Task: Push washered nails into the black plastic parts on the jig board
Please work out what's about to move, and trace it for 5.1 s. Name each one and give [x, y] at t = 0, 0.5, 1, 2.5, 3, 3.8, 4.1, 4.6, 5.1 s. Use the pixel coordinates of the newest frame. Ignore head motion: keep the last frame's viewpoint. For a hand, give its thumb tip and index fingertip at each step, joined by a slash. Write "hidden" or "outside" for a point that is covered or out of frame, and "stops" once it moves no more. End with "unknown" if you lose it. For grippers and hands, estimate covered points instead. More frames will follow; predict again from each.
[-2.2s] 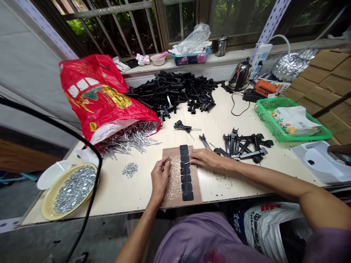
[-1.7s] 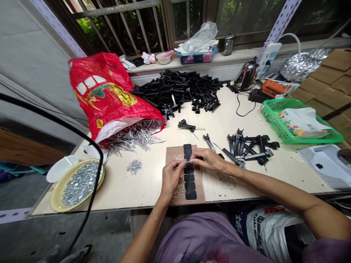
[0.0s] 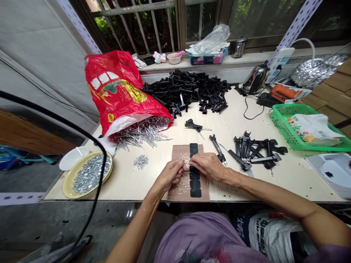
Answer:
black plastic part with nail: [208, 161] [189, 164] [176, 188] [174, 162] [175, 170] [216, 158] [214, 154] [215, 161] [217, 167]
left hand: [184, 159]/[184, 169] [178, 153]/[181, 151] [178, 154]/[183, 156] [171, 158]/[175, 162] [169, 155]/[173, 154] [186, 163]/[187, 160] stops
right hand: [192, 163]/[194, 165] [184, 159]/[178, 157] [182, 150]/[177, 149] [176, 154]/[176, 157] [173, 160]/[171, 158] [209, 153]/[210, 156] [204, 153]/[207, 153] [204, 163]/[209, 165] [203, 174]/[207, 172]

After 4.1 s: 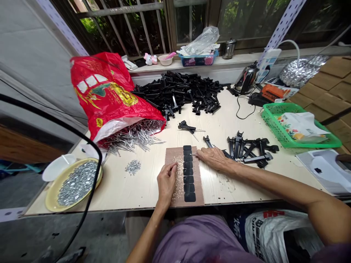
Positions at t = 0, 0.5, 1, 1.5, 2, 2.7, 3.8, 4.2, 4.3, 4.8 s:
black plastic part with nail: [208, 156] [209, 163] [211, 170] [226, 143] hidden hidden hidden hidden hidden hidden
black plastic part with nail: [188, 128] [188, 128] [188, 128] [188, 128] [190, 132] [188, 141] [168, 162] [173, 161] stops
left hand: [177, 167]/[179, 164] [177, 167]/[179, 164] [177, 167]/[178, 164] [176, 167]/[179, 164] [128, 175]/[131, 171] [136, 164]/[140, 166] [140, 162]/[143, 162] [144, 163]/[146, 160] [145, 163]/[147, 160] [149, 162]/[151, 159]
right hand: [198, 156]/[201, 155] [198, 166]/[203, 168] [198, 178]/[202, 175] [211, 141]/[219, 144] [194, 126]/[196, 133] [171, 140]/[169, 139] [154, 164]/[147, 161] [157, 164]/[154, 162] [158, 164]/[156, 163] [160, 164]/[159, 163]

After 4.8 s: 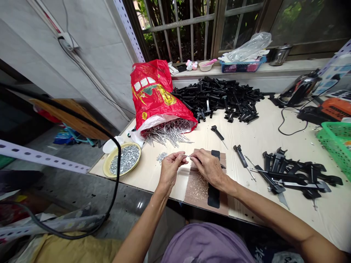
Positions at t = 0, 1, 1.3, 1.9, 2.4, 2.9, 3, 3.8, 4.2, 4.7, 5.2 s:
brown jig board with black pads: [207, 183] [207, 183] [207, 183] [207, 183] [207, 183] [207, 183] [207, 183] [207, 183] [207, 183] [207, 183] [200, 175]
black plastic part with nail: [206, 161] [242, 156] [248, 160] [247, 166] [237, 167] [237, 167] [238, 168] [237, 169] [237, 170] [237, 171] [237, 187]
left hand: [184, 155]/[184, 153] [200, 163]/[198, 157] [216, 161]/[218, 158] [218, 157]/[216, 159] [214, 156]/[212, 157] [213, 158]/[211, 157] [213, 159]/[210, 158] [213, 161]/[211, 161] [213, 162]/[210, 163] [215, 163]/[213, 162] [194, 171]/[189, 158]
right hand: [193, 159]/[191, 159] [228, 153]/[227, 155] [233, 155]/[230, 155] [231, 163]/[226, 160] [225, 162]/[218, 161] [224, 163]/[218, 161] [223, 164]/[218, 162] [221, 164]/[218, 166] [220, 166]/[218, 167] [222, 166]/[219, 168] [218, 172]/[218, 176]

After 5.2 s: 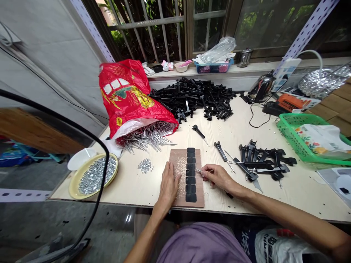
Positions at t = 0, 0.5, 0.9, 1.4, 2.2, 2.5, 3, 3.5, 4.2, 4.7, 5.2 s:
brown jig board with black pads: [185, 178] [179, 176] [179, 177] [178, 174] [178, 175] [177, 177] stops
black plastic part with nail: [218, 184] [208, 161] [206, 159] [205, 154] [226, 145] hidden hidden hidden hidden hidden hidden
black plastic part with nail: [199, 132] [199, 132] [199, 132] [199, 132] [199, 132] [200, 132] [212, 137] [181, 167] [179, 170] [183, 170] [190, 168]
left hand: [179, 174]/[172, 162] [176, 174]/[170, 162] [176, 174]/[171, 162] [175, 174]/[171, 162] [174, 174]/[171, 162] [148, 175]/[149, 168] [153, 169]/[154, 171] [148, 166]/[150, 166] [153, 169]/[155, 168] [158, 168]/[159, 167] [162, 170]/[164, 167]
right hand: [201, 172]/[202, 176] [196, 157]/[195, 160] [193, 163]/[191, 166] [192, 166]/[191, 170] [214, 145]/[213, 148] [206, 140]/[205, 144] [198, 134]/[192, 129] [163, 170]/[155, 168] [164, 171]/[157, 168] [168, 170]/[163, 169] [171, 171]/[170, 170]

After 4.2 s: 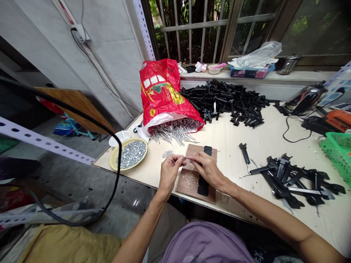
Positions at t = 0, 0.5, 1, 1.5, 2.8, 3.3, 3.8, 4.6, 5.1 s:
black plastic part with nail: [202, 165] [207, 166] [214, 166] [216, 166] [232, 160] [233, 168] [273, 181] outside outside
black plastic part with nail: [245, 153] [245, 153] [245, 153] [245, 153] [245, 153] [245, 153] [245, 153] [245, 153] [256, 145]
left hand: [183, 158]/[183, 158] [187, 158]/[186, 157] [190, 160]/[190, 159] [193, 160]/[192, 159] [197, 162]/[196, 154] [192, 163]/[193, 159] [192, 163]/[193, 159] [263, 166]/[255, 159] [255, 153]/[253, 154]
right hand: [192, 161]/[185, 157] [195, 162]/[190, 160] [198, 163]/[195, 163] [200, 162]/[199, 164] [216, 157]/[214, 158] [217, 168]/[214, 172] unknown

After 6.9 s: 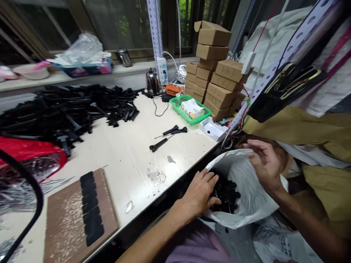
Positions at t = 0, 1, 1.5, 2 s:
black plastic part with nail: [159, 145] [154, 138] [189, 152] hidden
left hand: [222, 205]/[221, 177] [161, 179]/[163, 174] [161, 178]/[162, 173] [145, 170]/[147, 163]
right hand: [237, 153]/[236, 142] [170, 139]/[168, 137] [209, 141]/[205, 141] [188, 146]/[183, 143]

